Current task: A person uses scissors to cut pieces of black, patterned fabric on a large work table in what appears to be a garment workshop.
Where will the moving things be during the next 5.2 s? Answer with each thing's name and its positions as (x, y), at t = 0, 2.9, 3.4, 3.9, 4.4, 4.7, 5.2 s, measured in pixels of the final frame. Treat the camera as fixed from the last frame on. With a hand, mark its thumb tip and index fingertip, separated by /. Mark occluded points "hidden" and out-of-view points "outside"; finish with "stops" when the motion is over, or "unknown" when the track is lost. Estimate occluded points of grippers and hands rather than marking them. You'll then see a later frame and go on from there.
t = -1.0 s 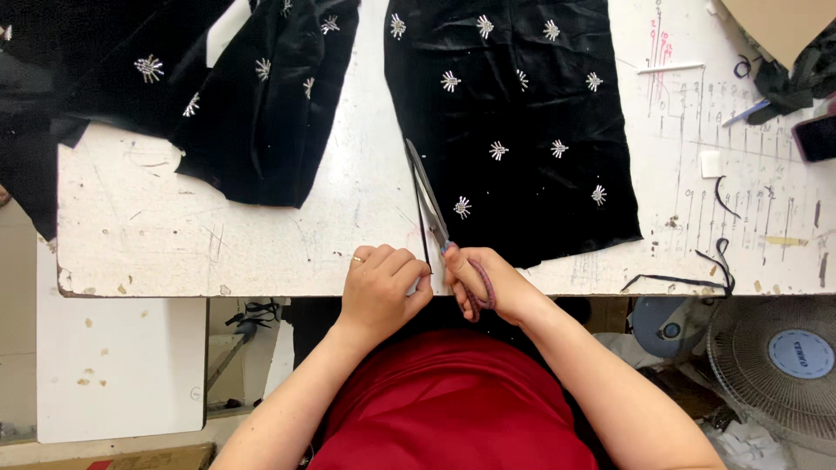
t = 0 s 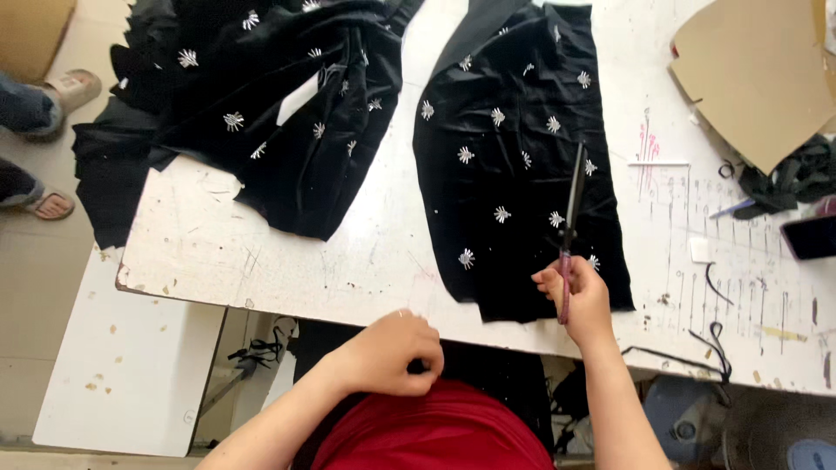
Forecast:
purple-handled scissors: (568, 242) hidden (540, 341) (532, 356) (519, 338) (520, 337) (517, 326)
black patterned fabric panel: (519, 159) (547, 193) stops
left hand: (431, 372)/(430, 381) (476, 191)/(481, 148) (450, 245)/(453, 241) (461, 270)/(467, 265) (467, 267)/(468, 265) (470, 263)/(469, 264) (463, 262)/(461, 264)

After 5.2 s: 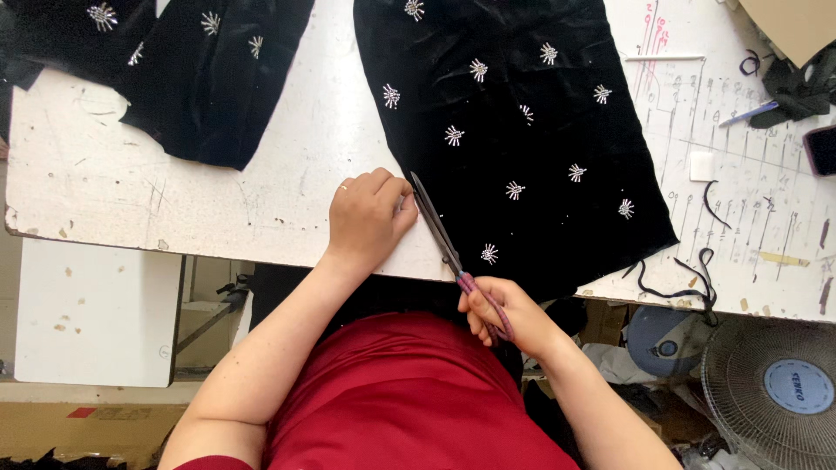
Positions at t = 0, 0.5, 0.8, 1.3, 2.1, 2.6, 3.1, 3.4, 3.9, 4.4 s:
purple-handled scissors: (458, 269) (449, 256) (438, 228) (425, 205) (409, 176) (564, 189) (711, 240) (737, 243) (724, 246) (724, 246)
black patterned fabric panel: (509, 115) (509, 115) (509, 115) (509, 115) (509, 115) (509, 115) (486, 84) (463, 81) (459, 84) (224, 242)
left hand: (403, 195)/(401, 198) (404, 195)/(401, 198) (403, 197)/(400, 200) (403, 198)/(400, 201) (401, 199)/(398, 203) (388, 224)/(386, 218) (398, 103)/(388, 31) (322, 93)/(317, 80) (371, 183)/(359, 183) (4, 306)/(4, 290)
right hand: (465, 290)/(463, 309) (455, 276)/(458, 298) (446, 244)/(446, 272) (435, 219)/(435, 250) (417, 185)/(428, 219) (565, 218)/(549, 225) (682, 255)/(678, 269) (704, 249)/(709, 282) (596, 233)/(607, 234) (356, 116)/(361, 132)

